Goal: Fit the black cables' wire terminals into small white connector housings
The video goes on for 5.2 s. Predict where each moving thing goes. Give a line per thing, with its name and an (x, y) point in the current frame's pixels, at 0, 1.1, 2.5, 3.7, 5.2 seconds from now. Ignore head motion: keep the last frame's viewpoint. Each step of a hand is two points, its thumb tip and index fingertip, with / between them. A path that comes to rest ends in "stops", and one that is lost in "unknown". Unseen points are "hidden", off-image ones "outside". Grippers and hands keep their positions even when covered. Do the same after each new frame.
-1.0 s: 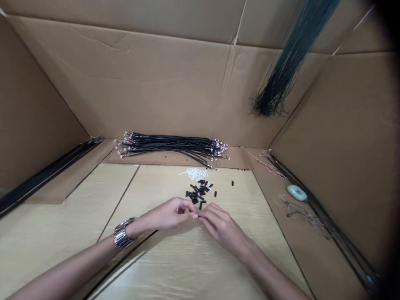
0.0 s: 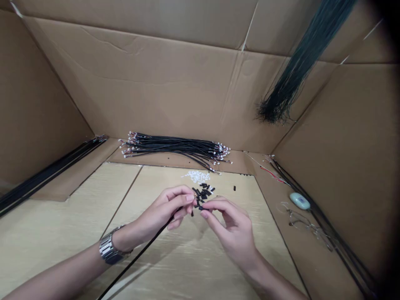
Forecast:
black cable with wire terminals: (141, 253) (78, 289) outside outside (80, 292)
short black sleeve: (201, 207) (189, 215) (185, 231) (178, 215) (188, 210)
left hand: (195, 197)/(193, 206) (181, 212)/(178, 224) (184, 238)/(184, 248) (174, 222)/(178, 230) (181, 214)/(186, 227)
right hand: (204, 213)/(202, 209) (191, 222)/(182, 215) (193, 235)/(184, 238) (193, 215)/(184, 214) (197, 217)/(185, 217)

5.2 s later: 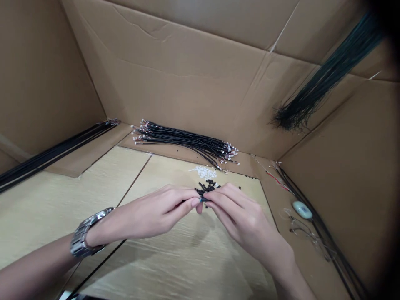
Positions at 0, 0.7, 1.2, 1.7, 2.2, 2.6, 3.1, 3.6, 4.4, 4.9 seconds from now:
black cable with wire terminals: (107, 257) (107, 256) (101, 258) (114, 252) (101, 262) (99, 258) (97, 261) (109, 252) (97, 259) (104, 255)
left hand: (199, 202)/(201, 215) (196, 202)/(198, 212) (192, 206)/(192, 217) (197, 207)/(194, 224) (197, 209)/(203, 208) (196, 206)/(199, 213) (197, 204)/(199, 213) (199, 203)/(195, 219) (195, 205)/(196, 216) (196, 207)/(194, 220)
right hand: (214, 207)/(202, 206) (206, 203)/(200, 206) (201, 201)/(200, 212) (210, 213)/(203, 211) (207, 207)/(202, 207) (209, 209)/(204, 205) (205, 205)/(201, 209) (210, 210)/(206, 209) (203, 205)/(201, 209) (205, 212)/(201, 212)

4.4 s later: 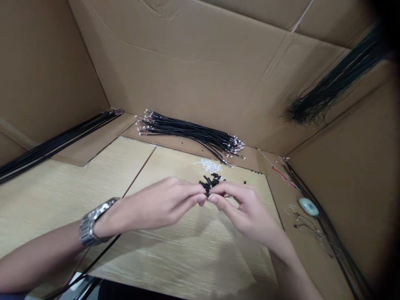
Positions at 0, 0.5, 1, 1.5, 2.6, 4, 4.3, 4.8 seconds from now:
black cable with wire terminals: (106, 248) (113, 246) (115, 243) (107, 251) (134, 254) (152, 232) (151, 230) (143, 227)
short black sleeve: (207, 197) (210, 199) (209, 193) (208, 202) hidden (155, 229) (152, 228) (145, 225)
left hand: (203, 199)/(203, 209) (205, 202)/(201, 214) (202, 194)/(202, 205) (202, 204)/(199, 215) (210, 210)/(196, 228) (202, 182)/(202, 186) (202, 181)/(199, 188) (202, 177)/(196, 185)
right hand: (211, 199)/(208, 203) (213, 206)/(209, 206) (212, 197)/(209, 194) (213, 207)/(210, 210) (214, 208)/(214, 218) (224, 193)/(218, 192) (214, 194)/(209, 193) (209, 188)/(206, 189)

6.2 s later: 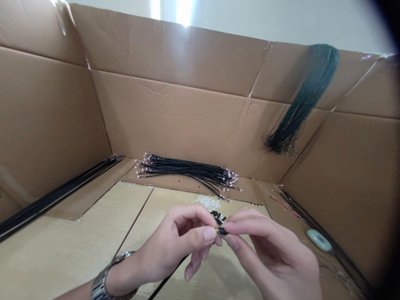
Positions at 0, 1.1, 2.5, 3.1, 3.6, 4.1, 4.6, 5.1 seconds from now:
black cable with wire terminals: (164, 283) (159, 296) outside outside (152, 292) outside outside outside
short black sleeve: (223, 232) (223, 248) (211, 222) (215, 218) hidden hidden hidden hidden
left hand: (217, 232)/(216, 244) (223, 251)/(219, 266) (209, 227)/(210, 236) (210, 222)/(213, 236) (223, 230)/(216, 244) (231, 239)/(225, 264) outside (208, 206)/(208, 207)
right hand: (228, 235)/(225, 237) (231, 248)/(224, 256) (224, 220)/(218, 221) (224, 218)/(222, 220) (229, 224)/(230, 238) (243, 222)/(247, 241) (286, 188)/(279, 192) (263, 211)/(257, 211)

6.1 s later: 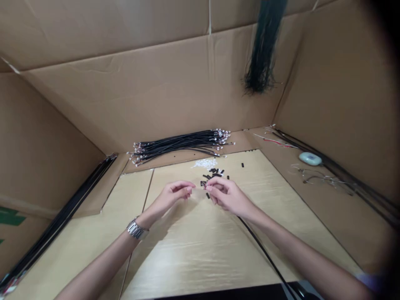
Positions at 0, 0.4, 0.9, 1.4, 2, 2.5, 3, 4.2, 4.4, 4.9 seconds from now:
black cable with wire terminals: (261, 247) (241, 246) (241, 244) (240, 245) (239, 247) (236, 248) (232, 248) (230, 250) (229, 249) (234, 247)
small white connector housing: (191, 189) (189, 205) (195, 209) (193, 209) (192, 209) (192, 207) stops
left hand: (191, 187)/(194, 188) (191, 204)/(192, 203) (195, 211)/(198, 208) (196, 212)/(198, 209) (196, 212)/(198, 211) (196, 209)/(197, 208) (196, 206)/(196, 208) (196, 207)/(196, 207) (195, 208)/(196, 208) (193, 208)/(195, 203)
right hand: (207, 187)/(206, 189) (191, 205)/(196, 209) (197, 213)/(198, 215) (199, 210)/(199, 210) (197, 212)/(199, 211) (196, 210)/(198, 209) (196, 208)/(198, 208) (195, 208)/(197, 208) (194, 213)/(194, 213) (201, 210)/(198, 207)

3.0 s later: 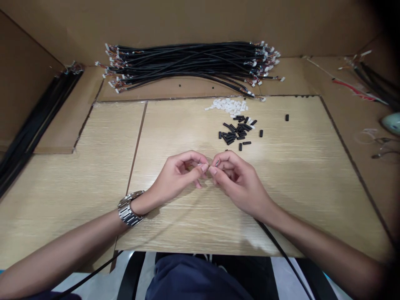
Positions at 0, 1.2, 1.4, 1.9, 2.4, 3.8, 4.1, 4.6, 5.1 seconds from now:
black cable with wire terminals: (275, 242) (270, 244) (268, 242) (279, 243) (278, 243) (270, 228) (271, 230) (273, 234) (273, 241)
small white connector housing: (203, 166) (203, 165) (202, 167) (205, 164) (208, 171) (209, 173) (209, 173) (208, 176) (207, 179)
left hand: (211, 168)/(209, 168) (211, 168)/(209, 168) (209, 170)/(209, 168) (206, 170)/(209, 162) (208, 176)/(209, 173) (208, 178)/(211, 173) (209, 178)/(210, 173) (206, 180)/(213, 176) (202, 181)/(211, 179)
right hand: (210, 170)/(213, 169) (210, 170)/(212, 170) (208, 177)/(207, 176) (219, 173)/(216, 170) (216, 180)/(218, 175) (213, 177)/(219, 182) (212, 180)/(220, 182) (211, 179)/(217, 179) (218, 182)/(220, 184)

